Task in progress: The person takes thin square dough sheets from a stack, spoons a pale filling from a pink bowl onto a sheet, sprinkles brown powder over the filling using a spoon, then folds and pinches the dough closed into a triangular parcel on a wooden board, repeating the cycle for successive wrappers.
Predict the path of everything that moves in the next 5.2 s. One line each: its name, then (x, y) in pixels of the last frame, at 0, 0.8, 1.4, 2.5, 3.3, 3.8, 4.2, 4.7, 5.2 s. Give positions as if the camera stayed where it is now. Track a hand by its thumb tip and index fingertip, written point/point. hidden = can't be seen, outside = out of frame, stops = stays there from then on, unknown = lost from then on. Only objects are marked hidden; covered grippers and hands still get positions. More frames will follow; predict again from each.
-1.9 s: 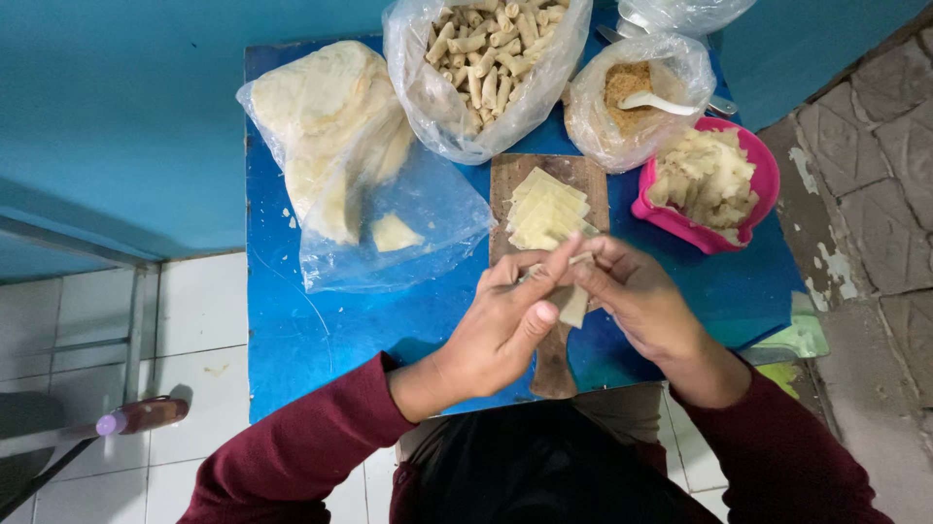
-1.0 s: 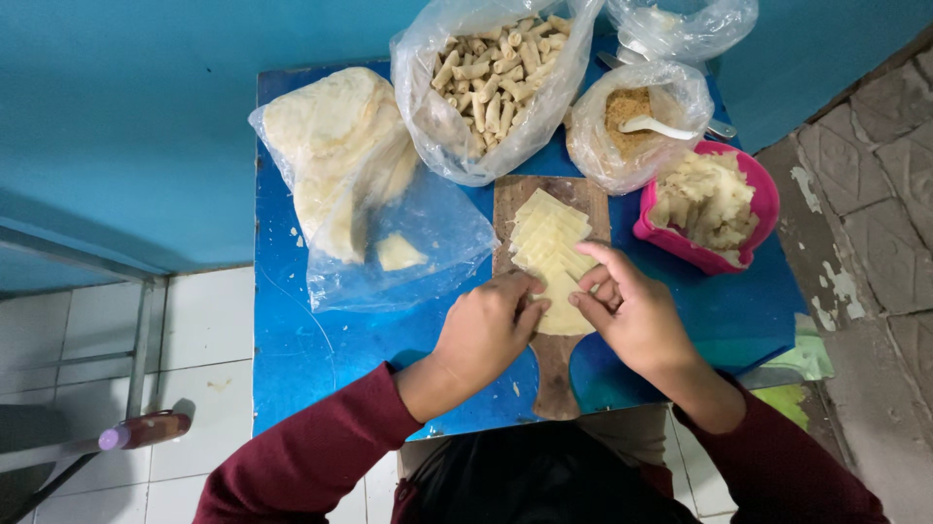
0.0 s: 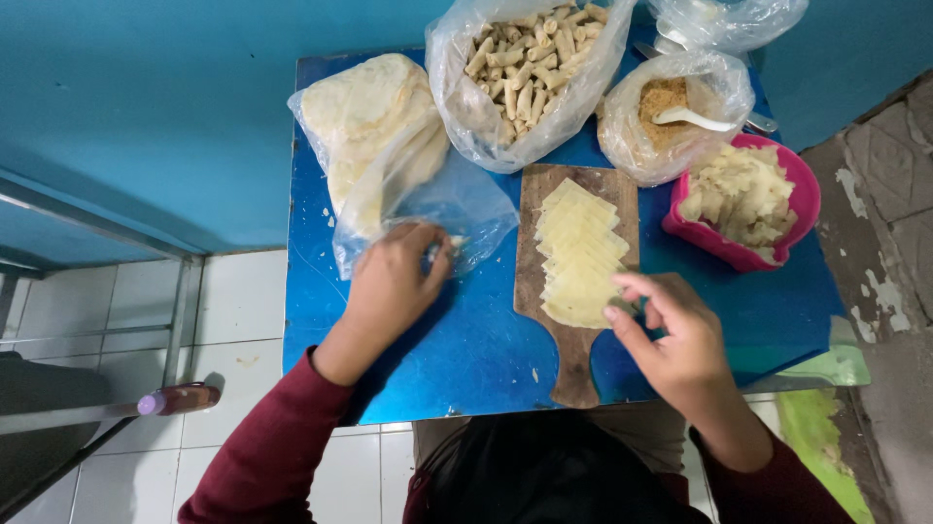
thin dough sheet: (446, 245) (579, 307) (563, 303) (584, 305) (596, 306) stops
left hand: (442, 254)/(440, 246) (562, 306)/(565, 296) (558, 338)/(567, 261) (569, 314)/(561, 274) (565, 317)/(565, 285) (562, 316)/(559, 288) (561, 315)/(558, 292) (553, 307)/(555, 279) (560, 325)/(555, 263)
right hand: (606, 312)/(615, 274) (586, 326)/(610, 320) (588, 317)/(583, 270) (600, 305)/(611, 261) (691, 261)/(710, 220) (678, 258)/(698, 244) (683, 254)/(712, 242) (681, 261)/(696, 235) (626, 323)/(585, 290)

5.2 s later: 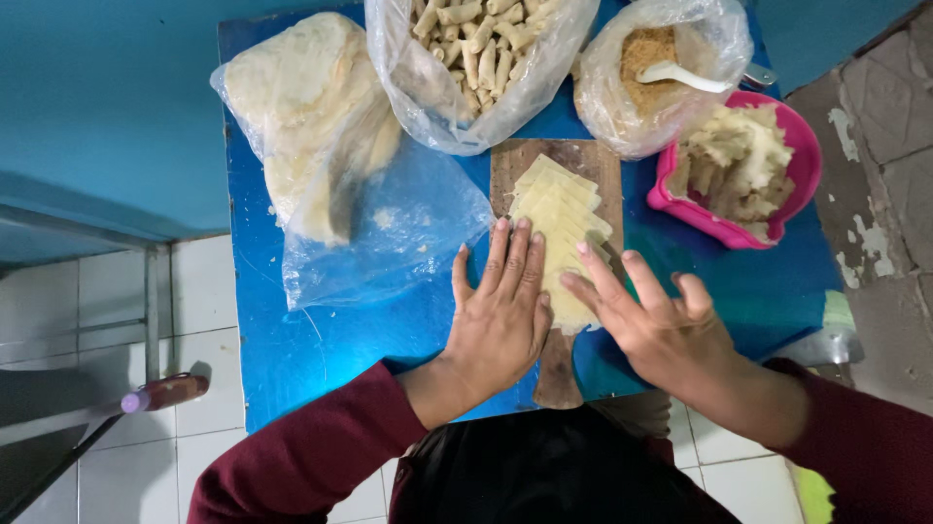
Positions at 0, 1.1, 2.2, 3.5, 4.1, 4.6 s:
right hand: (612, 297)/(567, 266) (645, 216)/(565, 192) (656, 150)/(562, 136) (639, 192)/(562, 188) (615, 148)/(541, 147) (636, 165)/(569, 134)

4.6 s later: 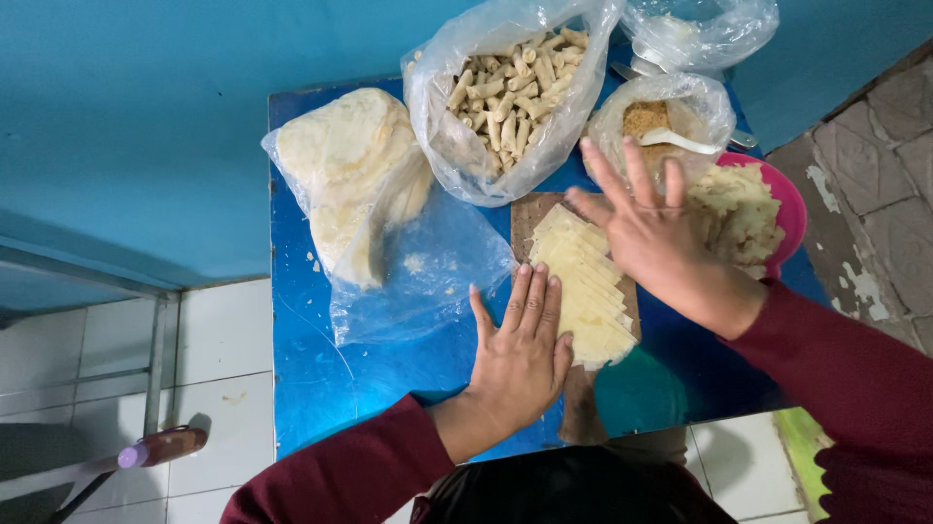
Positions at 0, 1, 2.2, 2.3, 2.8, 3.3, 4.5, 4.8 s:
right hand: (637, 217)/(573, 189) (642, 298)/(575, 278) (633, 347)/(620, 328) (632, 326)/(598, 298) (628, 333)/(584, 303) (611, 318)/(563, 286) (649, 261)/(614, 249) (651, 356)/(585, 341)

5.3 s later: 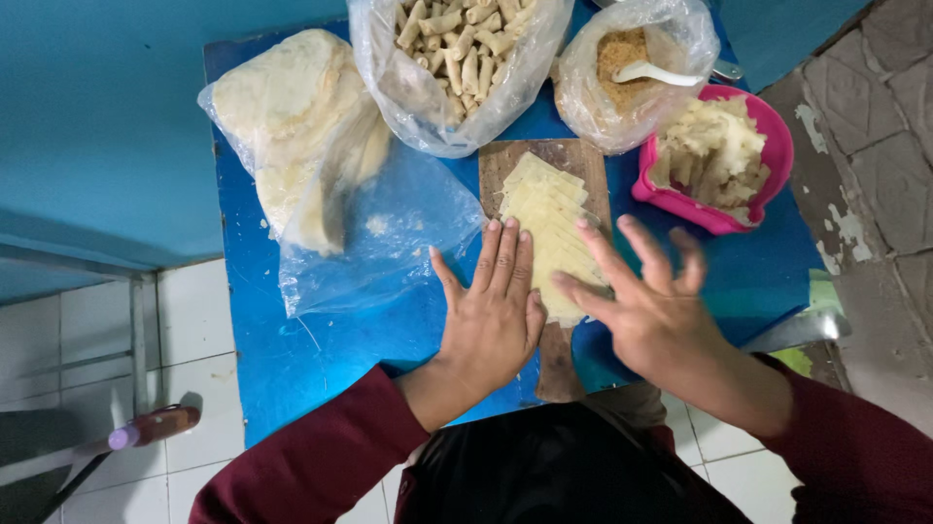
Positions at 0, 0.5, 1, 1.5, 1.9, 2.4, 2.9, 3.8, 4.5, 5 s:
white plastic spoon: (653, 73) (653, 73) (653, 73) (653, 73) (653, 73) (631, 60) (637, 38) (665, 55) (669, 54) (624, 207)
left hand: (534, 297)/(522, 236) (536, 295)/(524, 234) (539, 296)/(524, 235) (531, 297)/(520, 236) (536, 296)/(523, 235) (525, 286)/(515, 228) (533, 293)/(518, 233) (527, 299)/(525, 233) (566, 422)/(590, 294) (570, 397)/(560, 260)
right hand: (614, 300)/(560, 281) (623, 245)/(586, 212) (636, 326)/(610, 305) (589, 301)/(598, 287) (677, 254)/(641, 221) (636, 68)/(632, 66) (635, 25)/(626, 26) (678, 16)/(659, 28) (721, 8)/(701, 18) (689, 173)/(663, 191)

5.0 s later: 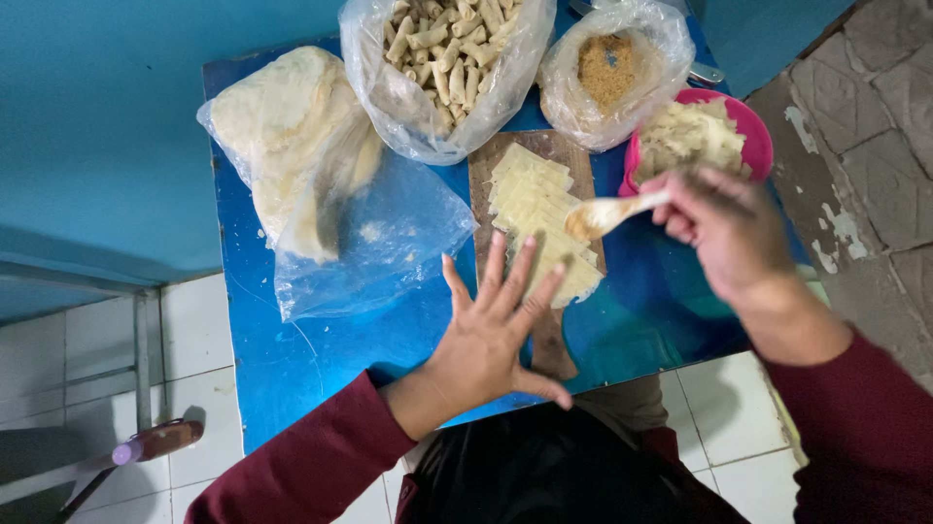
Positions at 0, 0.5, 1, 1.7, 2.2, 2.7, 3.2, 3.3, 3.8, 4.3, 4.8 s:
white plastic spoon: (615, 210) (587, 257) (588, 258) (605, 220) (620, 78) stops
left hand: (569, 400)/(553, 263) (522, 292)/(508, 293) (522, 290)/(510, 287) (529, 285)/(517, 284) (548, 284)/(544, 274) (549, 296)/(558, 275) (558, 302)/(559, 289) (559, 303)/(557, 290) (551, 321)/(553, 305) (552, 334)/(549, 314) (556, 320)/(546, 305)
right hand: (678, 175)/(654, 194) (638, 251)/(623, 249) (635, 264)/(623, 260) (668, 215)/(648, 210) (648, 116)/(680, 42) (587, 297)/(594, 282) (583, 301)/(586, 283) (597, 292)/(589, 278) (587, 306)/(580, 276) (590, 312)/(572, 296) (578, 298)/(578, 288)

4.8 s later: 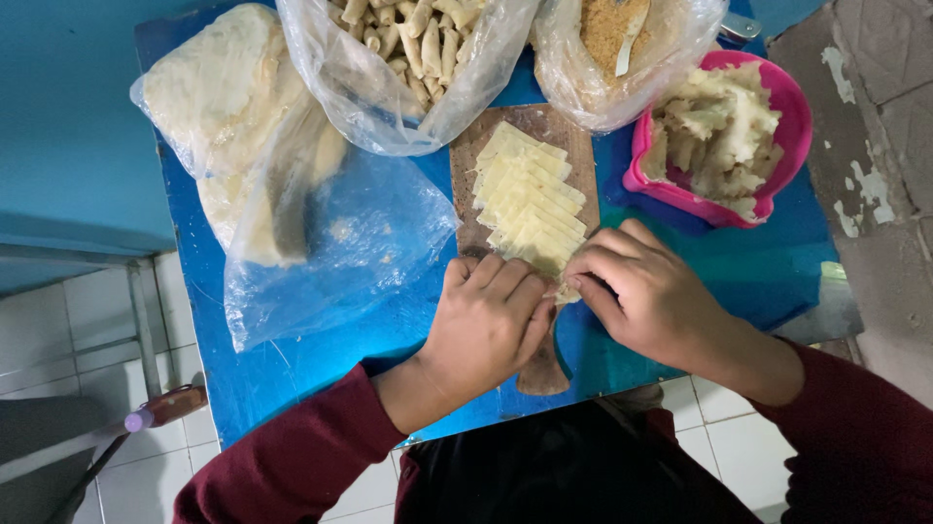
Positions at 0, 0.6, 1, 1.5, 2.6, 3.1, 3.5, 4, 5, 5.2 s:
white plastic spoon: (630, 38) (630, 38) (630, 38) (630, 38) (630, 38) (630, 38) (630, 38) (630, 38) (633, 10) (633, 6)
thin dough sheet: (564, 291) (555, 286) (555, 290) (552, 286) (542, 279) (530, 253) (527, 231) hidden hidden hidden
left hand: (551, 308)/(541, 292) (544, 297)/(530, 285) (545, 311)/(539, 297) (547, 293)/(538, 289) (537, 293)/(530, 287) (524, 281)/(520, 250) (517, 273)/(513, 236) (483, 227)/(505, 197) (515, 254)/(500, 231) (517, 254)/(503, 233)
right hand: (575, 284)/(574, 275) (565, 286)/(576, 268) (590, 290)/(566, 283) (564, 291)/(565, 277) (559, 284)/(556, 269) (572, 280)/(544, 251) (548, 232)/(547, 219) (593, 167)/(586, 147) (617, 31)/(608, 47) (651, 6)/outside

